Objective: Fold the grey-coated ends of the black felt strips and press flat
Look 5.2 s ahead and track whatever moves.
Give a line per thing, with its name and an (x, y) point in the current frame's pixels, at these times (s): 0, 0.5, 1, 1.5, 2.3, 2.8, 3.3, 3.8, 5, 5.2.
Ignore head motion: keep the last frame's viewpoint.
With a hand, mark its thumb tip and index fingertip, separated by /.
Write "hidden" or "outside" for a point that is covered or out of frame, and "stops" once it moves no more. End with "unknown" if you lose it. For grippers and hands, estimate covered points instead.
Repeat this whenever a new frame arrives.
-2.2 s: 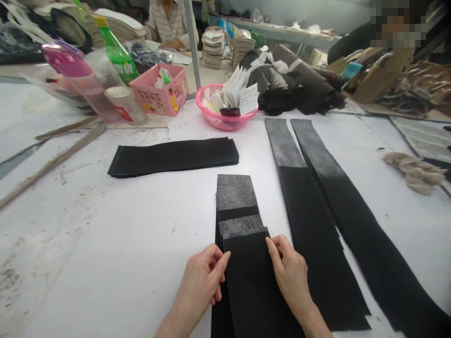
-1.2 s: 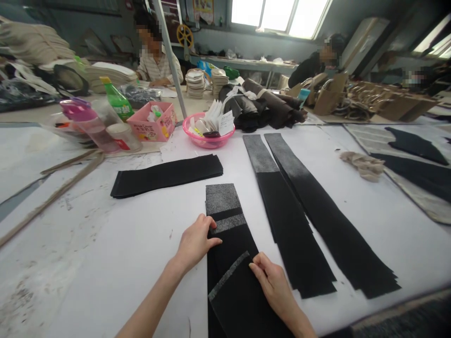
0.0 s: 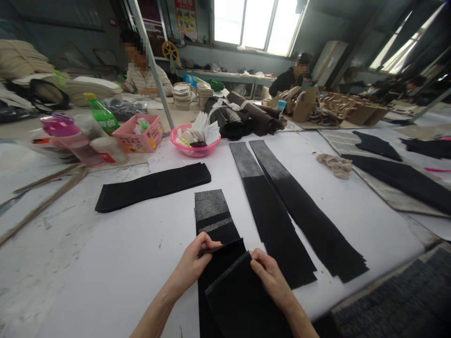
black felt strip with grey-coated end: (243, 300) (254, 300) (245, 308) (241, 307) (236, 303) (235, 301) (190, 307) (176, 292) (173, 280) (180, 280)
black felt strip with grey-coated end: (220, 263) (216, 285) (203, 302) (191, 307) (195, 296) (156, 238) stops
left hand: (213, 252)/(211, 250) (209, 245)/(213, 235) (173, 264)/(179, 254) (135, 269)/(136, 266) (147, 307)/(148, 282) (132, 328)/(151, 286) (142, 305)/(155, 289) (133, 303)/(147, 292) (131, 296)/(131, 271) (132, 297)/(135, 266)
right hand: (254, 259)/(257, 269) (249, 250)/(249, 262) (240, 252)/(243, 262) (236, 253)/(238, 262) (234, 256)/(239, 264) (233, 257)/(237, 264) (189, 243)/(200, 251) (164, 234)/(176, 241) (165, 227)/(171, 234) (165, 227)/(171, 234)

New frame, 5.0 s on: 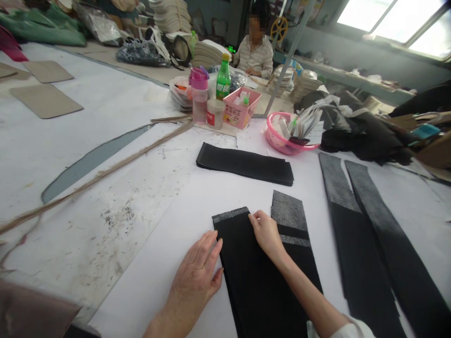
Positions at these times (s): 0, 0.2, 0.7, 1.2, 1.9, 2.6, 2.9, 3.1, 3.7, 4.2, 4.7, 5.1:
black felt strip with grey-coated end: (258, 280) (258, 281) (258, 283) (258, 279) (259, 278) (256, 284) (258, 289) (259, 292) (262, 298) (265, 301) (260, 298) (260, 298)
left hand: (216, 263)/(224, 242) (215, 263)/(226, 238) (216, 264)/(224, 237) (219, 263)/(226, 238) (219, 263)/(226, 238) (219, 247)/(224, 237) (219, 235)/(230, 225) (221, 231)/(230, 221) (224, 227)/(228, 227) (227, 223)/(226, 227) (224, 225)/(224, 218) (221, 224)/(223, 216)
right hand: (251, 214)/(254, 224) (251, 215)/(254, 224) (252, 215)/(254, 224) (254, 216)/(255, 224) (254, 217)/(255, 225) (253, 217)/(253, 224) (253, 217)/(253, 223) (253, 218)/(254, 222) (246, 222)/(245, 225) (235, 219)/(232, 212) stops

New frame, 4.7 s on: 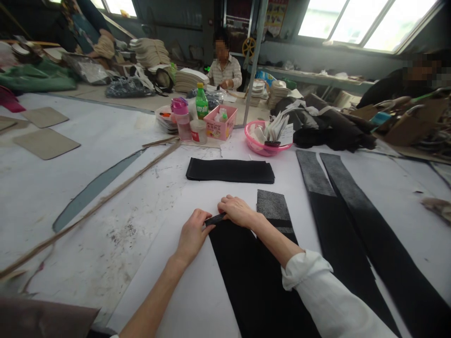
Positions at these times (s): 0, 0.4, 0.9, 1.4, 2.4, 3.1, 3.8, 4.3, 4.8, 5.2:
black felt strip with grey-coated end: (249, 280) (249, 280) (250, 279) (249, 278) (252, 281) (257, 292) (258, 294) (257, 292) (259, 292) (260, 289)
left hand: (214, 225)/(213, 219) (212, 225)/(212, 218) (212, 225)/(213, 219) (213, 225)/(213, 225) (211, 227)/(216, 222) (211, 231)/(213, 224) (212, 231)/(222, 219) (214, 227)/(224, 217) (217, 226)/(227, 216) (221, 224)/(229, 216)
right hand: (224, 218)/(223, 213) (224, 217)/(221, 212) (224, 218)/(222, 214) (224, 218)/(220, 219) (222, 222)/(218, 221) (223, 222)/(220, 221) (230, 219)/(231, 218) (229, 219)/(232, 219) (234, 218)/(233, 217) (233, 217)/(233, 217)

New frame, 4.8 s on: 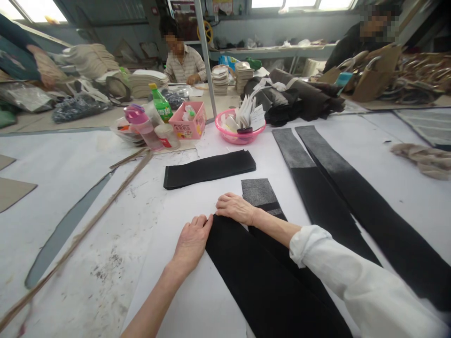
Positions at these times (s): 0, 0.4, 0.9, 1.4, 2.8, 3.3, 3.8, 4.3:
black felt strip with grey-coated end: (256, 280) (257, 277) (256, 273) (253, 269) stops
left hand: (205, 229)/(213, 216) (208, 226)/(215, 215) (203, 227)/(216, 213) (202, 227)/(219, 210) (210, 225)/(217, 214) (210, 225)/(217, 213) (212, 223)/(217, 213) (214, 223)/(220, 211)

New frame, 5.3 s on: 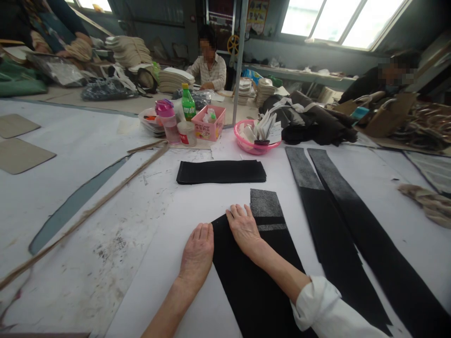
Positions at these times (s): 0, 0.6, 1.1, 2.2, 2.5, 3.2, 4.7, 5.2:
black felt strip with grey-coated end: (249, 282) (249, 289) (249, 294) outside outside outside (215, 278) (229, 207)
left hand: (206, 239)/(213, 226) (201, 246)/(205, 234) (202, 243)/(201, 234) (210, 267)/(201, 281) (208, 273)/(201, 290) (231, 274)/(225, 288) (191, 233)/(187, 243) (175, 184)/(172, 181)
right hand: (233, 218)/(227, 211) (229, 218)/(225, 215) (223, 227)/(223, 221) (242, 259)/(250, 253) (252, 257)/(257, 255) (248, 266)/(250, 274) unknown

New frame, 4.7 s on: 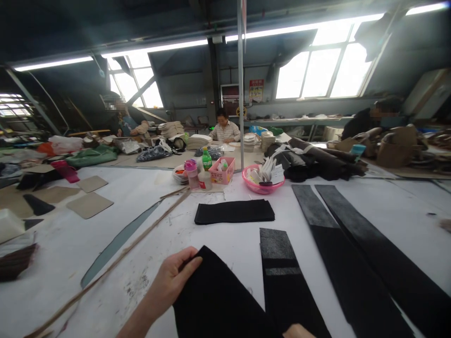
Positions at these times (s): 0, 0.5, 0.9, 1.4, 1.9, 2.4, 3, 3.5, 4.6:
black felt strip with grey-coated end: (218, 302) (234, 244) (229, 208) (236, 211) (234, 210) (232, 209) (233, 209) (234, 209) (227, 211)
left hand: (202, 260)/(199, 271) (193, 224)/(191, 222) (201, 201)/(200, 202) (199, 205)/(198, 207) (186, 213)/(189, 212) (189, 217)/(191, 218) (198, 215)/(197, 220) (196, 217)/(198, 219) (194, 224)/(195, 220)

